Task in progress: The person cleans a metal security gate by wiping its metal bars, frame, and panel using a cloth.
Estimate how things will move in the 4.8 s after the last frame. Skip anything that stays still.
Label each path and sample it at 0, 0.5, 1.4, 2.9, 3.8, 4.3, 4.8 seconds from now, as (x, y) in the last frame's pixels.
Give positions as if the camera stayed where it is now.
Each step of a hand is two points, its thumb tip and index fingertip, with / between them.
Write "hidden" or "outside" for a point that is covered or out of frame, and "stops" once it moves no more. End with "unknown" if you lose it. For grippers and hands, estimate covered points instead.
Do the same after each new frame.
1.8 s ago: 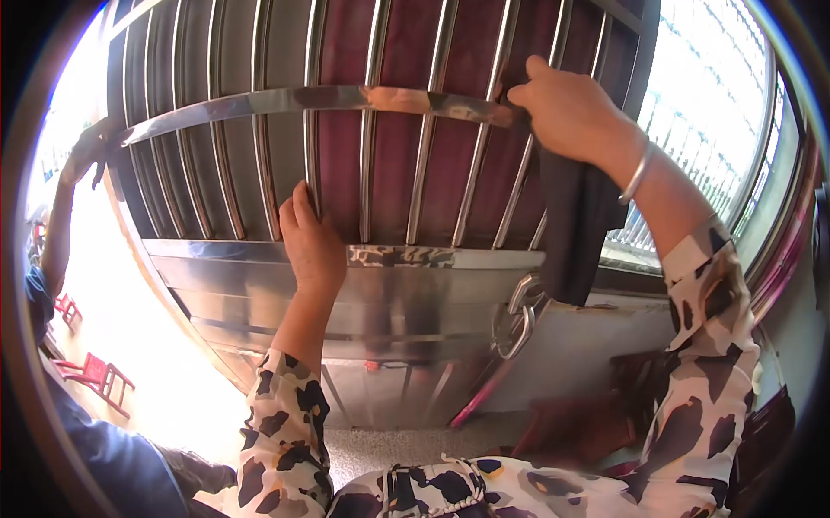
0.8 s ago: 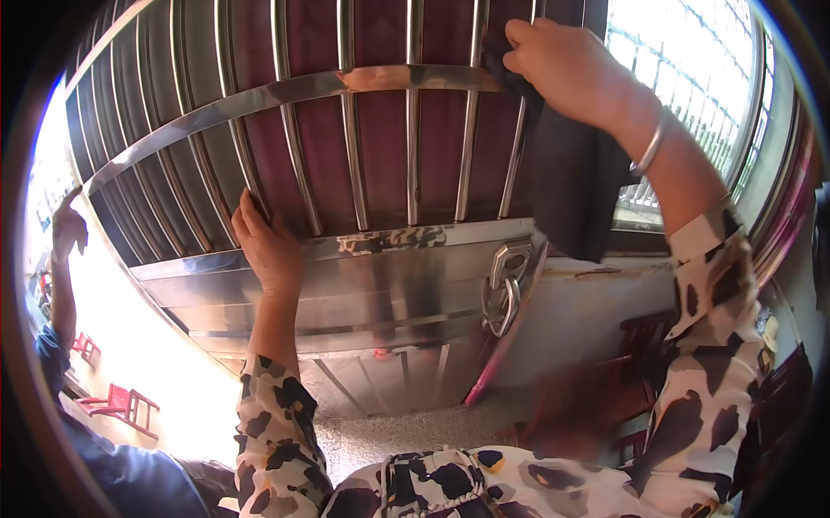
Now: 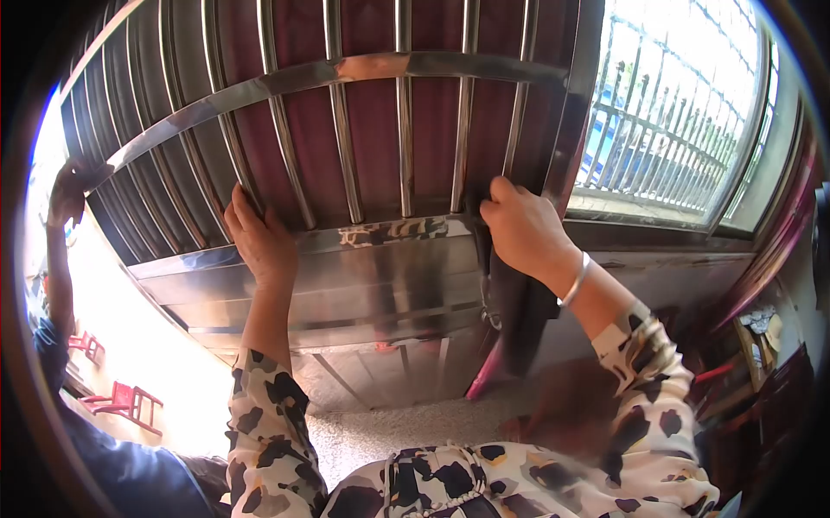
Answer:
dark cleaning cloth: (516, 287) (559, 88) (637, 106) (526, 49) (499, 40) (526, 41) (524, 35)
right hand: (494, 220)/(495, 220) outside (622, 0)/outside outside outside outside outside

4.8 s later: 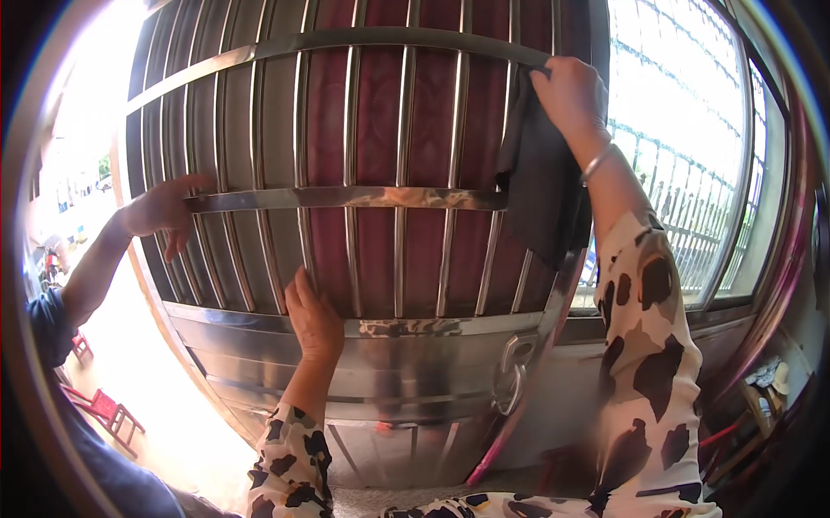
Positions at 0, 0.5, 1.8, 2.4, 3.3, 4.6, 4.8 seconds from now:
dark cleaning cloth: (539, 174) (543, 174) (485, 172) (434, 177) (355, 130) (297, 139) (341, 186)
right hand: (536, 75)/(550, 83) (532, 71)/(535, 61) (498, 62)/(508, 56) (446, 92)/(475, 79) (424, 60)/(426, 76) (353, 59)/(357, 69) (371, 81)/(380, 84)

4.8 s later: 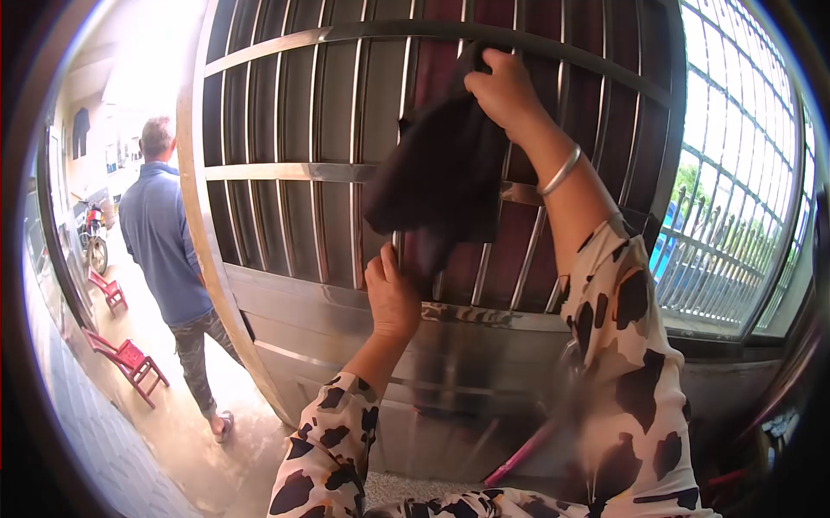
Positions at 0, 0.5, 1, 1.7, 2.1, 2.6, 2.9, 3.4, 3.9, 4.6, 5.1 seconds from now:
dark cleaning cloth: (438, 171) (416, 158) (495, 321) (435, 174) (439, 153) (460, 147) (426, 212) (433, 205) (454, 159) (429, 190) (405, 208)
left hand: (400, 275)/(387, 242) (399, 277)/(386, 245) (418, 275)/(396, 239) (450, 106)/(431, 77) (473, 72)/(434, 33) (480, 55)/(440, 27) (459, 106)/(429, 80) (473, 67)/(453, 42) (476, 43)/(459, 33) (487, 81)/(454, 55) (453, 87)/(444, 76)
right hand: (476, 76)/(485, 81) (457, 75)/(468, 73) (499, 257)/(484, 234) (653, 206)/(670, 186) (646, 207)/(646, 194) (645, 214)/(643, 203) (648, 214)/(647, 200) (649, 216)/(649, 198) (650, 218)/(654, 201) (656, 218)/(655, 204) (645, 217)/(646, 204)

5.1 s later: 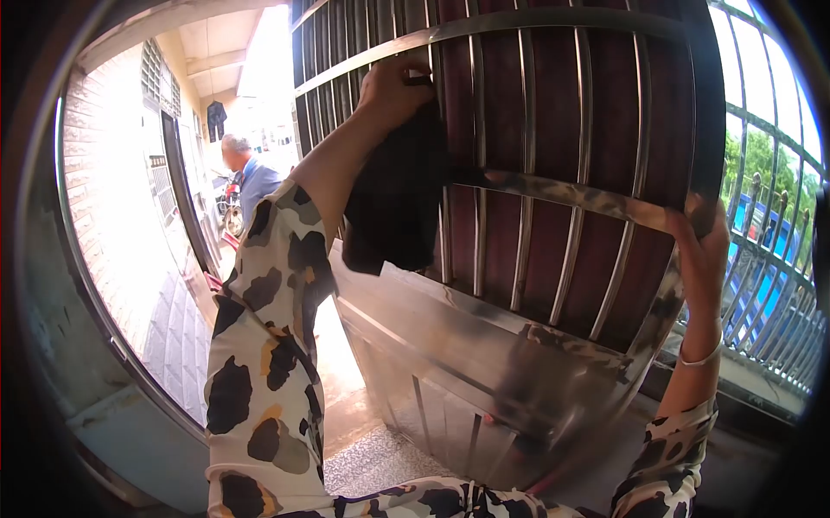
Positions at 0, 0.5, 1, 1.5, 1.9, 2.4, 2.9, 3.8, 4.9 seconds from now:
dark cleaning cloth: (397, 192) (448, 203) (390, 211) (429, 147) (456, 140) (452, 172) (451, 146) (414, 159) (392, 143)
left hand: (426, 88)/(425, 79) (470, 94)/(451, 77) (392, 111)/(388, 108) (415, 68)/(413, 49) (425, 59)/(408, 65) (420, 95)/(405, 104) (423, 51)/(403, 48) (410, 91)/(413, 61) (384, 75)/(388, 68)
right hand: (674, 209)/(686, 194) (677, 210)/(689, 196) (679, 212)/(690, 194) (680, 212)/(689, 197) (685, 216)/(701, 202) (688, 212)/(702, 196) (683, 214)/(698, 196) (688, 216)/(706, 197) (690, 215)/(708, 196)

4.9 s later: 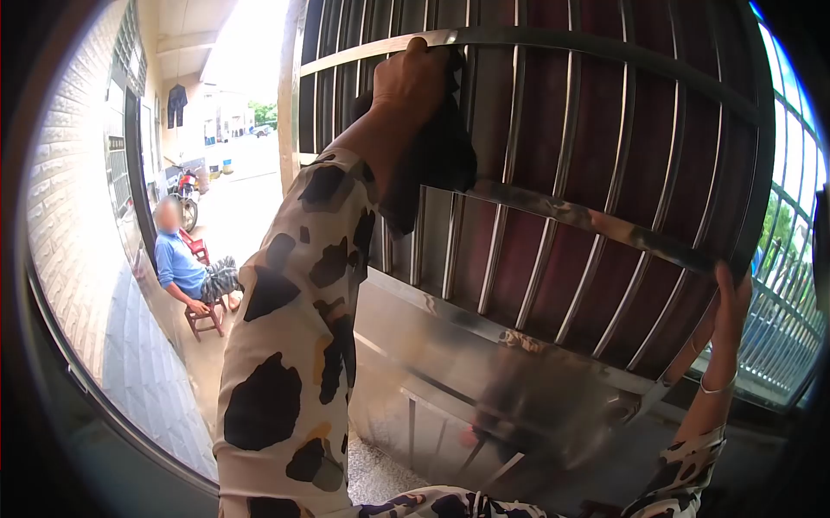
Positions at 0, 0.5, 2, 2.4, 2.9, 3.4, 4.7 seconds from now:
dark cleaning cloth: (436, 150) (410, 177) (391, 156) (381, 172) (382, 229) (338, 184) (344, 152)
left hand: (443, 67)/(446, 59) (429, 118)/(429, 106) (407, 80)/(402, 71) (392, 95)/(395, 84) (387, 150)/(400, 134) (337, 110)/(338, 93) (340, 90)/(343, 83)
right hand: (724, 263)/(733, 245) (726, 267)/(734, 247) (732, 268)/(738, 252) (732, 270)/(737, 256) (737, 270)/(742, 258) (736, 253)/(730, 267) (738, 251)/(729, 268)

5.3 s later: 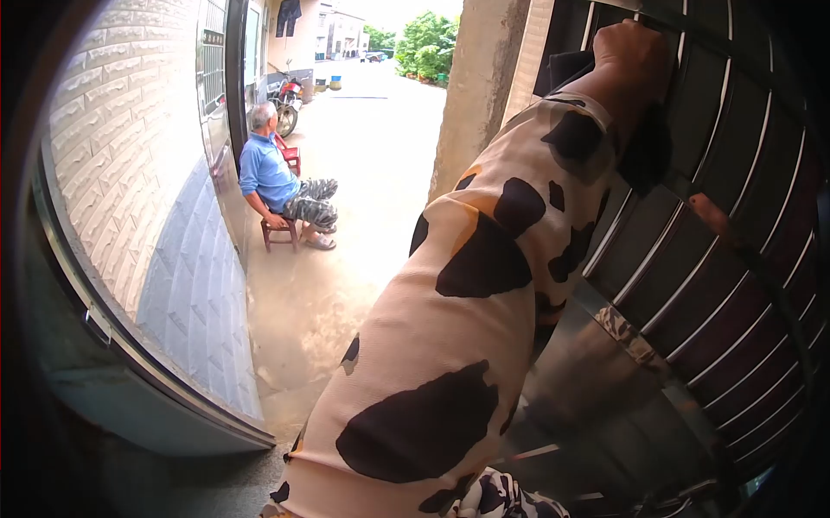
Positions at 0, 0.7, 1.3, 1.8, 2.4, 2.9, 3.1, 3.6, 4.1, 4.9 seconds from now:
dark cleaning cloth: (641, 145) (561, 133) (601, 129) (576, 181) (579, 191) (574, 189) (565, 191) (548, 95) (561, 99) (526, 153)
left hand: (653, 66)/(646, 57) (598, 48)/(600, 33) (619, 33)/(612, 32) (586, 104)/(581, 100) (594, 113)/(586, 111) (590, 114)/(584, 108) (587, 112)/(582, 106) (566, 19)/(567, 10) (569, 23)/(564, 15) (548, 76)/(546, 71)

